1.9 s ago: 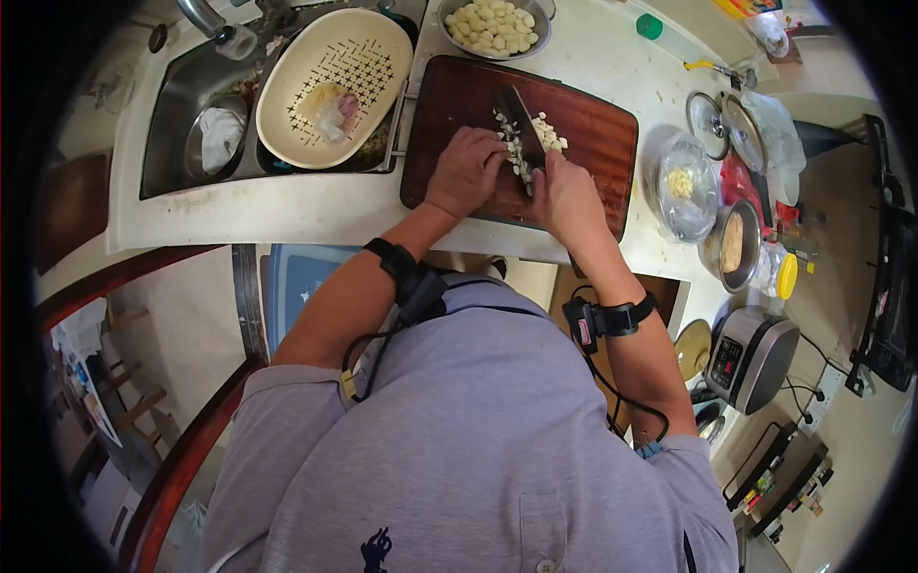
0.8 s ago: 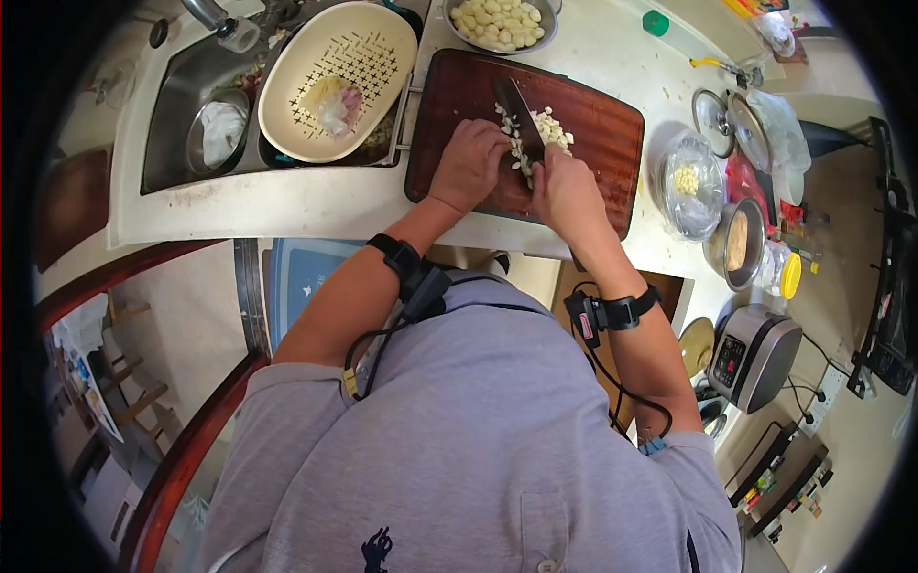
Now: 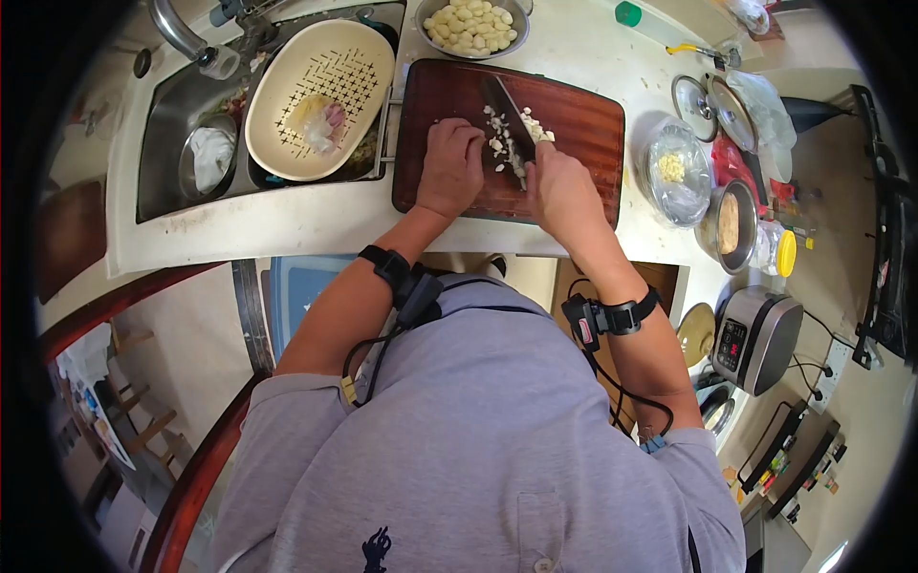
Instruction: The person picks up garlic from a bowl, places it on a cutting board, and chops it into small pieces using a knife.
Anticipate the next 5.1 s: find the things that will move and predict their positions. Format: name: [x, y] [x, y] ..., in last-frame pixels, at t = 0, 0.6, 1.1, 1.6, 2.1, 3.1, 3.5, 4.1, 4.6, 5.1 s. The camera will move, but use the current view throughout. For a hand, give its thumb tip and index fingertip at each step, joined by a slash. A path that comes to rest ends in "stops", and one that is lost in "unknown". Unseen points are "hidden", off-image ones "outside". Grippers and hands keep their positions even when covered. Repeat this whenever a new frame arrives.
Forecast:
kitchen cleaver knife: [512, 116] [508, 124] [512, 113] [508, 122] [518, 122] [523, 126] [543, 118] [527, 129] stops
right hand: [533, 165]/[540, 166] [522, 168]/[532, 167] [532, 159]/[542, 161] [528, 167]/[535, 167] [538, 168]/[542, 169] [539, 170]/[549, 170] [554, 168]/[567, 172] [541, 169]/[553, 170] [549, 178]/[552, 169] [558, 177]/[560, 168]

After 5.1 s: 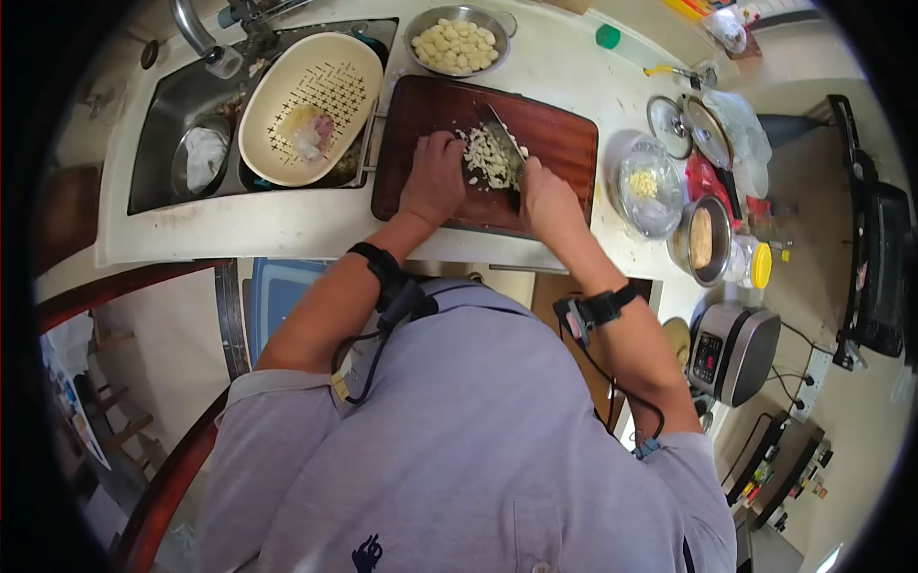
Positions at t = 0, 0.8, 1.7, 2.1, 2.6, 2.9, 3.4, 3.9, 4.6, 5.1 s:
kitchen cleaver knife: [502, 140] [505, 141] [530, 128] [520, 129] [528, 140] [535, 137] [532, 138] [531, 137] [524, 134] [526, 131]
left hand: [455, 168]/[463, 148] [453, 159]/[462, 139] [491, 183]/[479, 136] [461, 166]/[466, 138] [490, 190]/[495, 152] [488, 190]/[491, 145] stops
right hand: [530, 189]/[532, 182] [528, 178]/[536, 173] [553, 169]/[556, 165] [547, 170]/[553, 169] [543, 180]/[552, 185] [550, 178]/[557, 183] [545, 185]/[553, 192] [542, 179]/[552, 185] [528, 188]/[540, 187] [535, 175]/[546, 178]

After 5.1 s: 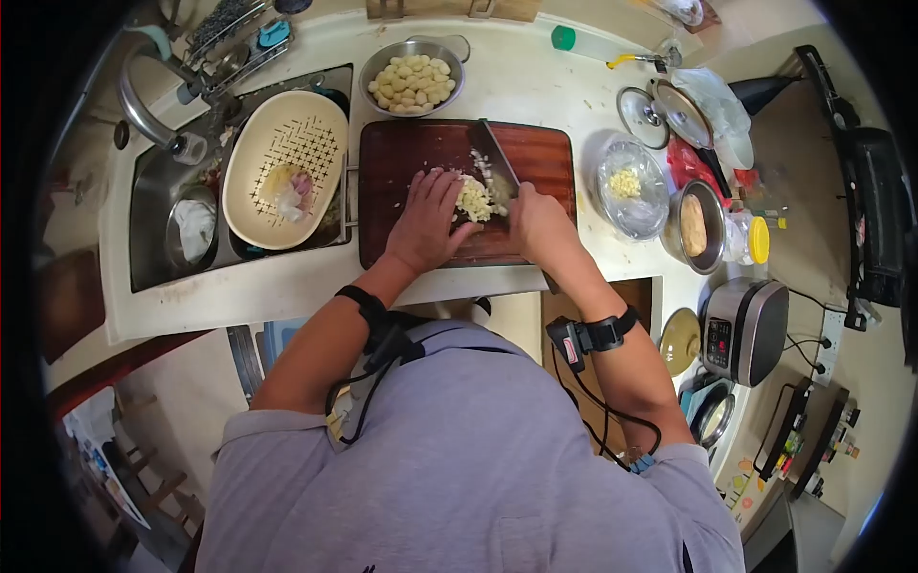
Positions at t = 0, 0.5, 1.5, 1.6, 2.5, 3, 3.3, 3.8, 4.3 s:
kitchen cleaver knife: [495, 159] [484, 164] [485, 163] [488, 162] [504, 163] [515, 168] [513, 169] [529, 164] [517, 162]
right hand: [512, 203]/[523, 203] [499, 218]/[510, 215] [501, 213]/[513, 211] [507, 209]/[518, 208] [521, 208]/[535, 208] [528, 214]/[538, 217] [530, 215]/[541, 217] [546, 204]/[555, 206] [535, 207]/[545, 209]

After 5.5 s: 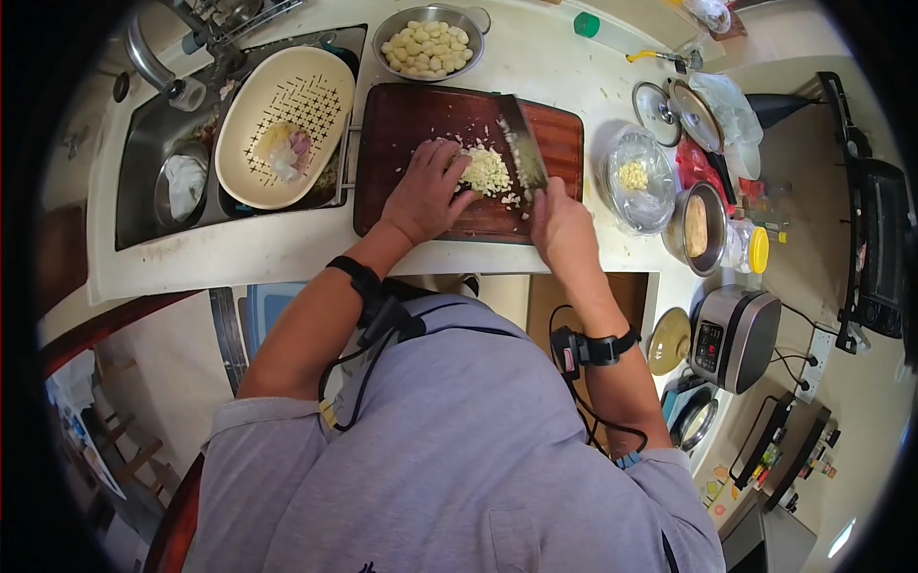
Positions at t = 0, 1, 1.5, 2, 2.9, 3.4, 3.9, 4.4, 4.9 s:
kitchen cleaver knife: [522, 140] [507, 144] [515, 127] [519, 144] [499, 142] [497, 143] [495, 147] [487, 155] [494, 155]
right hand: [539, 195]/[548, 198] [524, 192]/[533, 192] [532, 174]/[545, 175] [529, 193]/[539, 198] [521, 190]/[532, 194] [517, 193]/[528, 196] [515, 197]/[527, 201] [508, 198]/[520, 200] [518, 200]/[527, 203]

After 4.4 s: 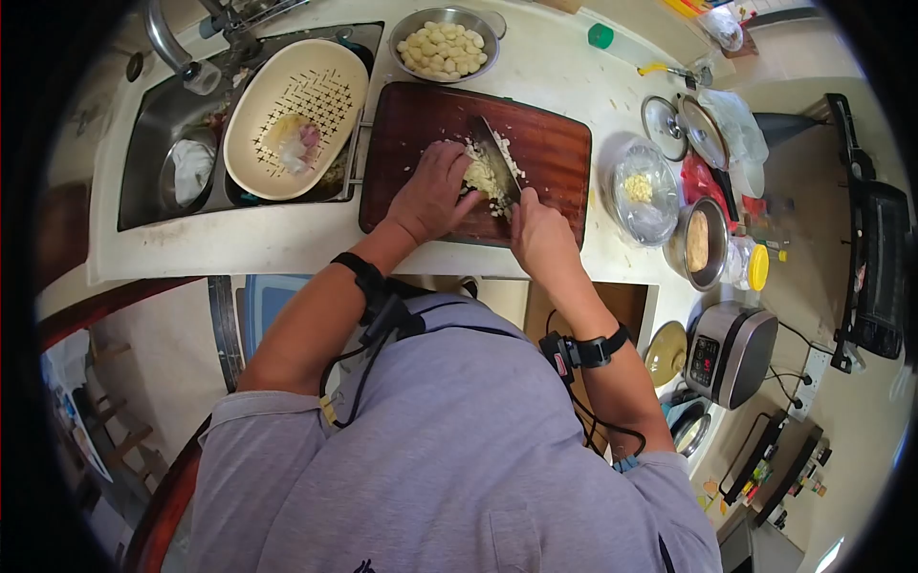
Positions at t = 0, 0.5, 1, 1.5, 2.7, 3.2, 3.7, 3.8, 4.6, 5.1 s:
kitchen cleaver knife: [496, 159] [503, 159] [508, 157] [495, 162] [505, 156] [501, 157] [503, 156] [502, 157] [528, 160] [503, 146]
left hand: [476, 195]/[470, 157] [482, 203]/[474, 160] [482, 206]/[473, 161] [479, 200]/[469, 167] [475, 189]/[467, 165] [477, 192]/[466, 171] [474, 190]/[467, 175] [474, 187]/[468, 173] [469, 182]/[465, 171] [464, 178]/[465, 161]
right hand: [514, 203]/[526, 206] [524, 206]/[533, 210] [528, 206]/[538, 209] [515, 212]/[525, 215] [523, 203]/[533, 207] [516, 207]/[526, 212] [518, 207]/[528, 210] [521, 202]/[530, 205] [559, 204]/[568, 206] [518, 191]/[529, 194]

